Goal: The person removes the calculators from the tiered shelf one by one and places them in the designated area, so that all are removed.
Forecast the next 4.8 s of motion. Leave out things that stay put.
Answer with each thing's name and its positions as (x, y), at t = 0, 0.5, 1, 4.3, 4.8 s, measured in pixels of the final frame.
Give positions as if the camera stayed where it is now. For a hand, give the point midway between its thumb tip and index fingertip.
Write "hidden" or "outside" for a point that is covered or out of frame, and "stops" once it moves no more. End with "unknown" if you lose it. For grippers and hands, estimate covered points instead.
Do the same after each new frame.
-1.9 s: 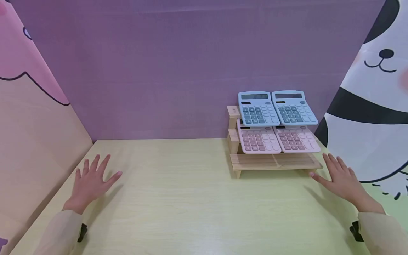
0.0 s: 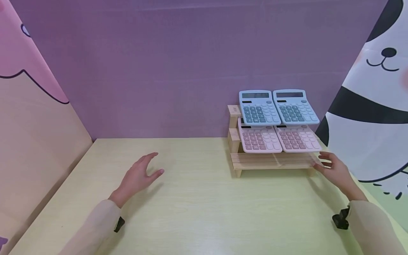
left hand: (170, 161) (182, 162) (197, 163) (241, 157) (241, 157)

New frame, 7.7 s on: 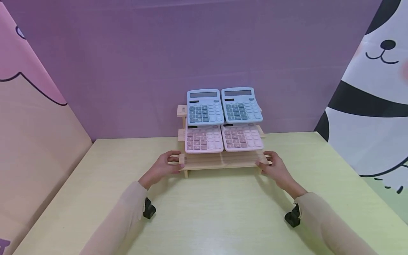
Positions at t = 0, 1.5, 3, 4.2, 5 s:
right hand: (266, 156) (267, 157) (275, 151) (277, 122) (266, 118)

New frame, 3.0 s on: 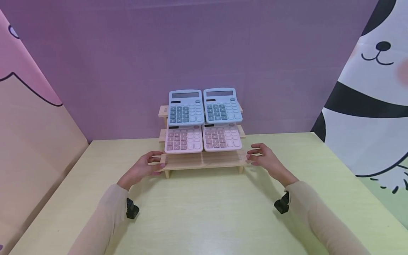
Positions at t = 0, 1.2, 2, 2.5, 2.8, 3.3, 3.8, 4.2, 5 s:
light blue calculator: (222, 106) (222, 106) (222, 106) (223, 105) (222, 105) (222, 106) (222, 106) (223, 106) (232, 106)
right hand: (255, 150) (257, 122) (247, 118) (245, 117) (245, 117) (245, 116) (245, 116) (245, 116) (254, 117)

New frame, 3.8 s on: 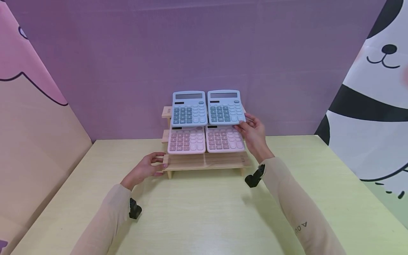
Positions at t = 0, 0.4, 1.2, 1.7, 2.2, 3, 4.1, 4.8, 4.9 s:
light blue calculator: (226, 107) (226, 107) (236, 107) (247, 109) (259, 111) (270, 116) (265, 134) (265, 141) (265, 141)
right hand: (248, 118) (249, 118) (258, 118) (269, 120) (281, 122) (291, 127) (285, 143) (285, 147) (285, 148)

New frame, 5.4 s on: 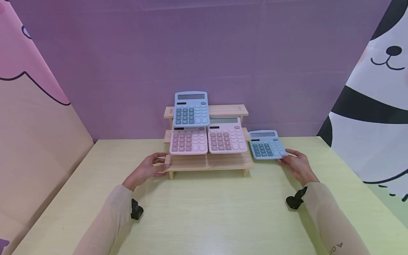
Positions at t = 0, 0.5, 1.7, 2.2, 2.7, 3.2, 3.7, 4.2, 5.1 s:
right hand: (288, 152) (287, 152) (287, 155) (287, 156) (287, 155) (288, 154) (285, 147) (277, 140) (255, 130)

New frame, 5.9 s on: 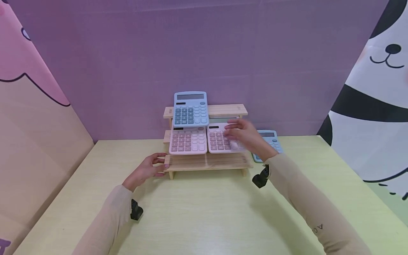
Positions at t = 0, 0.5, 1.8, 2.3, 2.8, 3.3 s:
right hand: (234, 127) (221, 124) (214, 120) (214, 120) (214, 120) (218, 119)

